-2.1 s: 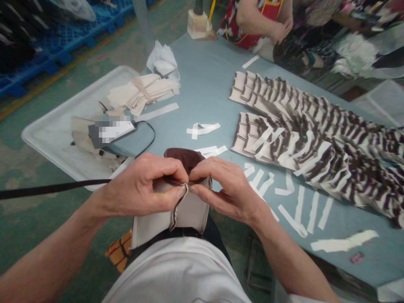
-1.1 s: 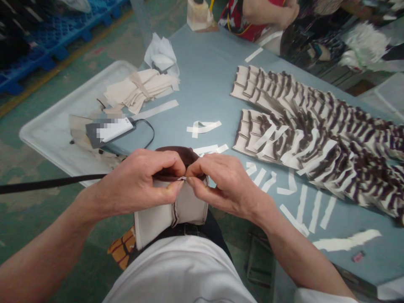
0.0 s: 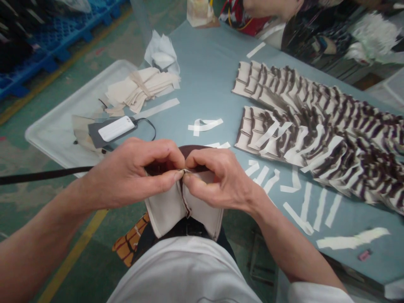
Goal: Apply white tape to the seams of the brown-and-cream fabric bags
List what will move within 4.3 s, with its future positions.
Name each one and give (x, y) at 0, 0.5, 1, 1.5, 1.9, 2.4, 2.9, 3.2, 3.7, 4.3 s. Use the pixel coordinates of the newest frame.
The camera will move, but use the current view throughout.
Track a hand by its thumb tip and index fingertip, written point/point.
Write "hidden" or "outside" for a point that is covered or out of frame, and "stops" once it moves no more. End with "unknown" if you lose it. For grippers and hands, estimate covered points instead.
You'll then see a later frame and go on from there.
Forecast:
brown-and-cream fabric bag: (183, 200) (181, 199) (186, 197) (186, 201) (189, 199) (185, 204) (178, 214) (183, 217) (184, 221) (175, 220)
left hand: (175, 168)/(176, 178) (175, 170)/(175, 177) (166, 171)/(167, 180) (167, 167)/(160, 181) (169, 169)/(183, 176) (170, 174)/(177, 175) (178, 176)/(178, 185) (188, 176)/(180, 183) (186, 179)/(191, 190) (197, 192)/(190, 202)
right hand: (190, 176)/(193, 182) (187, 175)/(194, 179) (188, 174)/(185, 179) (187, 174)/(193, 178) (189, 168)/(198, 177) (193, 179)/(199, 184) (197, 184)/(204, 187) (190, 183)/(211, 186) (198, 201)/(216, 196) (194, 193)/(212, 202)

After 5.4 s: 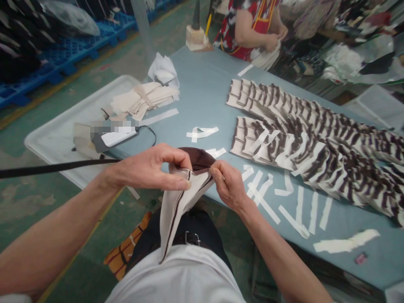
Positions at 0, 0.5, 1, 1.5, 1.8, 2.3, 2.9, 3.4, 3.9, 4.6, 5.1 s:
brown-and-cream fabric bag: (181, 195) (177, 201) (179, 195) (175, 203) (165, 202) (175, 190) (172, 189) (175, 188) (176, 186) (180, 186) (180, 191)
left hand: (190, 185)/(178, 183) (191, 183)/(180, 187) (181, 171)/(179, 179) (173, 177)/(173, 188) (170, 173)/(168, 187) (176, 151)/(174, 162) (164, 169)/(161, 175) (163, 167)/(162, 172) (163, 166)/(165, 177) (164, 170)/(173, 167) (177, 169)/(173, 177)
right hand: (210, 169)/(213, 179) (204, 167)/(205, 178) (209, 165)/(208, 175) (194, 175)/(194, 177) (177, 178)/(181, 180) (185, 150)/(177, 155) (175, 163)/(174, 173) (173, 170)/(179, 173) (179, 170)/(179, 175) (185, 174)/(185, 177) (190, 173)/(190, 180)

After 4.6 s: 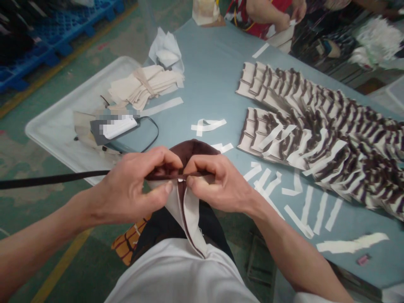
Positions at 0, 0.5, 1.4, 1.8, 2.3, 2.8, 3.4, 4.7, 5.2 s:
brown-and-cream fabric bag: (186, 199) (186, 204) (199, 263) (195, 261) (187, 255) (179, 243) (201, 241) (157, 138) outside
left hand: (167, 178)/(177, 174) (182, 179)/(177, 186) (208, 216)/(183, 227) (206, 215)/(194, 227) (196, 207)/(178, 220) (200, 200)/(173, 201) (189, 156)/(180, 182) (168, 197)/(173, 201) (137, 197)/(144, 203)
right hand: (191, 185)/(192, 189) (197, 184)/(197, 192) (201, 228)/(220, 226) (199, 231)/(218, 223) (187, 215)/(221, 226) (199, 204)/(208, 219) (236, 179)/(249, 199) (173, 36)/(210, 108) outside

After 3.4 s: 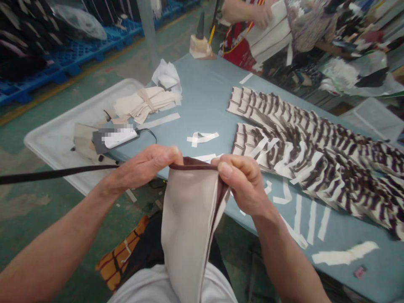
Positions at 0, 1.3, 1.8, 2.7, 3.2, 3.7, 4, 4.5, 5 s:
brown-and-cream fabric bag: (191, 219) (160, 139) outside hidden hidden hidden hidden hidden hidden
brown-and-cream fabric bag: (239, 141) (239, 141) (239, 141) (239, 141) (239, 141) (247, 135) (244, 135) (270, 116) hidden
left hand: (183, 152)/(176, 179) (164, 201)/(169, 205) (134, 202)/(139, 209) (173, 176)/(172, 179) (208, 183)/(201, 187) (214, 178)/(207, 183) (225, 168)/(217, 173) (220, 162)/(212, 167) (185, 163)/(185, 153)
right hand: (214, 163)/(230, 187) (175, 76)/(199, 119) outside (197, 169)/(198, 171) (228, 156)/(231, 152) (242, 142)/(247, 140) (250, 131)/(253, 131) (296, 100)/(294, 103) unknown

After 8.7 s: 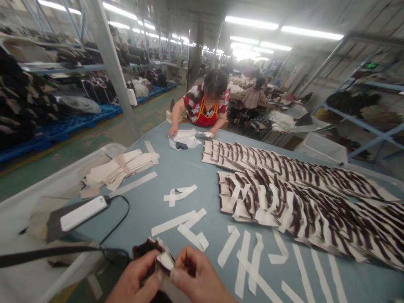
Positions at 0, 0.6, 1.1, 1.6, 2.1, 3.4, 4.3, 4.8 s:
brown-and-cream fabric bag: (158, 265) (153, 282) (145, 243) (150, 270) (151, 289) outside outside outside
right hand: (162, 273)/(178, 273) (149, 262)/(165, 271) (155, 254)/(165, 268) (157, 275)/(164, 282) (164, 279)/(169, 293) (132, 280)/(133, 284) (148, 293)/(148, 297) outside

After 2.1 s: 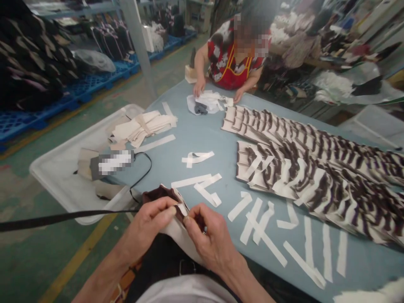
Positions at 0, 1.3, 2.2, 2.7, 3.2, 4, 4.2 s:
brown-and-cream fabric bag: (175, 223) (162, 240) (169, 250) (166, 235) (177, 252) (187, 265) (182, 269)
left hand: (177, 206)/(179, 220) (156, 216)/(152, 225) (153, 222)/(163, 228) (152, 241)/(172, 238) unknown
right hand: (186, 218)/(190, 229) (160, 213)/(161, 216) (174, 225)/(174, 228) (169, 244)/(177, 242) (186, 261)/(194, 257) (186, 247)/(200, 252) (187, 244)/(194, 255)

